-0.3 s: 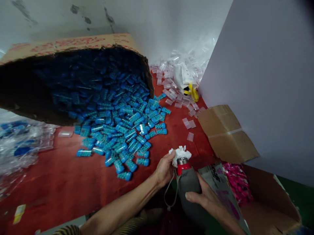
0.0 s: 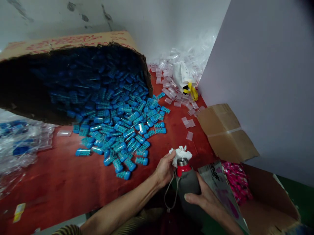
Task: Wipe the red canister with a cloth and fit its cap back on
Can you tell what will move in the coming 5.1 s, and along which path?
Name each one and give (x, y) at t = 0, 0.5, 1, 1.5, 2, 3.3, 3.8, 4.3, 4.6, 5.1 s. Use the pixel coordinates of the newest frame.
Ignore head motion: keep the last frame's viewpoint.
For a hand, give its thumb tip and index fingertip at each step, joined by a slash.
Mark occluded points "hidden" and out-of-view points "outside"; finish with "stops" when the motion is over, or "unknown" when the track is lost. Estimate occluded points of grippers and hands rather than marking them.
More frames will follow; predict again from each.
white cloth: (182, 154) (181, 155) (178, 155) (172, 162) (167, 163) (170, 154) (170, 154) (165, 159) (152, 168) (131, 172)
red canister in a grey sleeve: (189, 189) (189, 189) (187, 187) (202, 151) (201, 142) stops
left hand: (175, 150)/(182, 150) (174, 150)/(181, 151) (175, 152)/(179, 150) (176, 159)/(177, 157) (169, 161)/(168, 159) (168, 149)/(171, 149) (167, 149)/(170, 149) (167, 158)/(167, 149) (157, 169)/(159, 153) (134, 172)/(135, 162)
right hand: (189, 195)/(186, 171) (191, 196)/(185, 173) (189, 198)/(185, 169) (194, 156)/(204, 148) (194, 143)/(207, 142) (194, 145)/(205, 142) (185, 163)/(187, 153) (170, 157)/(167, 156) (157, 163)/(156, 161) (136, 172)/(137, 164)

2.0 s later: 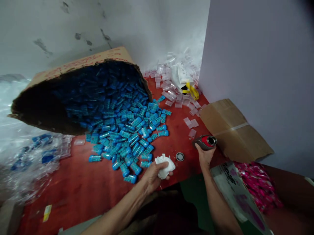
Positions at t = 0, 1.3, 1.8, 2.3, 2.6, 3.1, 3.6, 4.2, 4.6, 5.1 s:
white cloth: (165, 166) (168, 156) (169, 156) (161, 161) (147, 171) (128, 175) (114, 179) (94, 194) (92, 182) (89, 179)
left hand: (168, 164)/(168, 161) (167, 151)/(171, 152) (167, 152)/(170, 151) (163, 160)/(165, 152) (153, 172)/(156, 156) (132, 176)/(134, 166) (122, 180)/(123, 173) (96, 189)/(101, 185) (88, 186)/(90, 179) unknown
right hand: (196, 144)/(211, 141) (197, 146)/(210, 142) (186, 165)/(187, 154) (168, 160)/(165, 158) (154, 166)/(154, 165) (136, 175)/(137, 168) (126, 172)/(130, 166) (104, 183)/(104, 179) (129, 181)/(130, 188) (177, 161)/(179, 152)

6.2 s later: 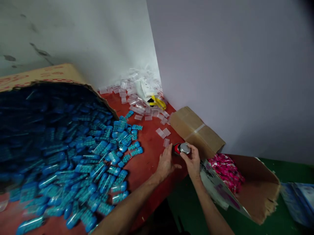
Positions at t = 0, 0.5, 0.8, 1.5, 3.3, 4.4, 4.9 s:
red canister in a grey sleeve: (179, 151) (179, 150) (179, 152) (180, 153) (180, 150) (181, 142) (178, 140)
round metal canister cap: (185, 149) (182, 147) (182, 150) (183, 151) (182, 147) (183, 139) (185, 138)
right hand: (182, 152)/(187, 145) (184, 153)/(182, 141) (185, 152)/(178, 142) (182, 154)/(178, 146) (185, 150)/(179, 141) (181, 141)/(185, 132) (171, 168)/(172, 161)

